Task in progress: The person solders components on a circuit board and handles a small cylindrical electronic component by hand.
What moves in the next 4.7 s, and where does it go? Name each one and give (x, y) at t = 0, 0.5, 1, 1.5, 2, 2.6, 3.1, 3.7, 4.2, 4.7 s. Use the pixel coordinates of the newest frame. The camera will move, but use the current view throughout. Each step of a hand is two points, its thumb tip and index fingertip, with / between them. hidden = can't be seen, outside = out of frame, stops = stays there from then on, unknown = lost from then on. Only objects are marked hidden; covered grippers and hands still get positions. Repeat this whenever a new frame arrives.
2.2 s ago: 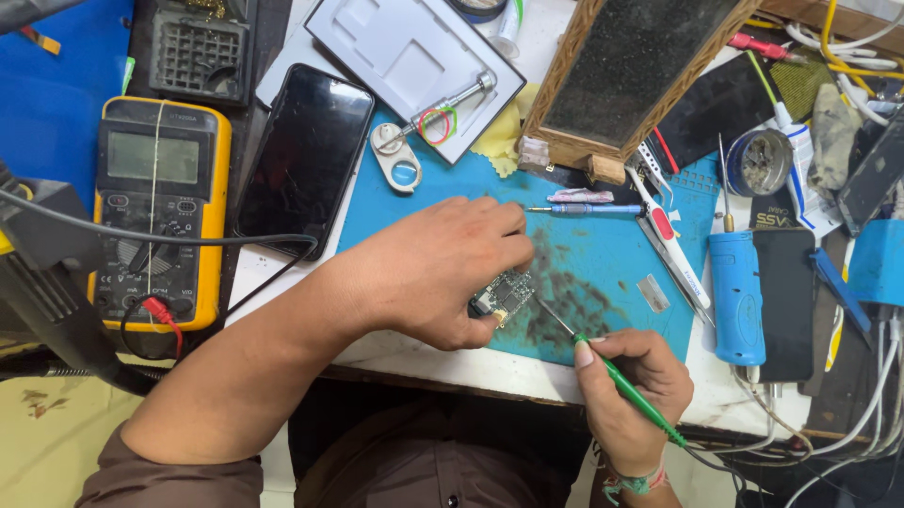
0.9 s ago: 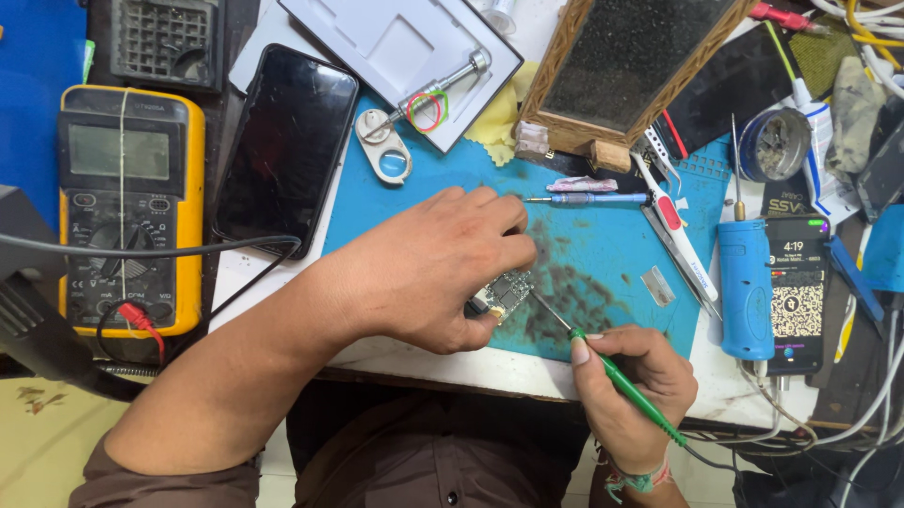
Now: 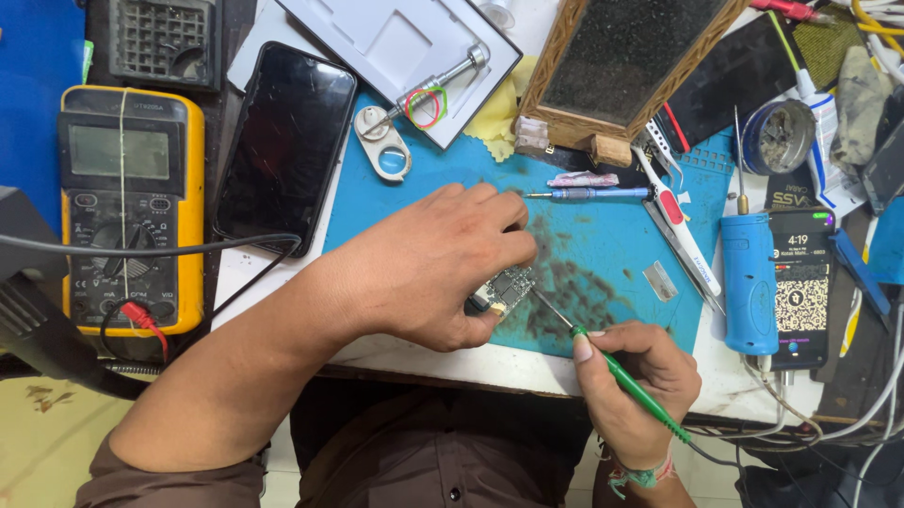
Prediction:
right hand: (584, 341)/(599, 338) (584, 342)/(598, 339) (583, 341)/(597, 338) (586, 353)/(600, 350) (572, 356)/(586, 353) (573, 356)/(585, 354) (575, 353)/(588, 349) (584, 348)/(598, 345) stops

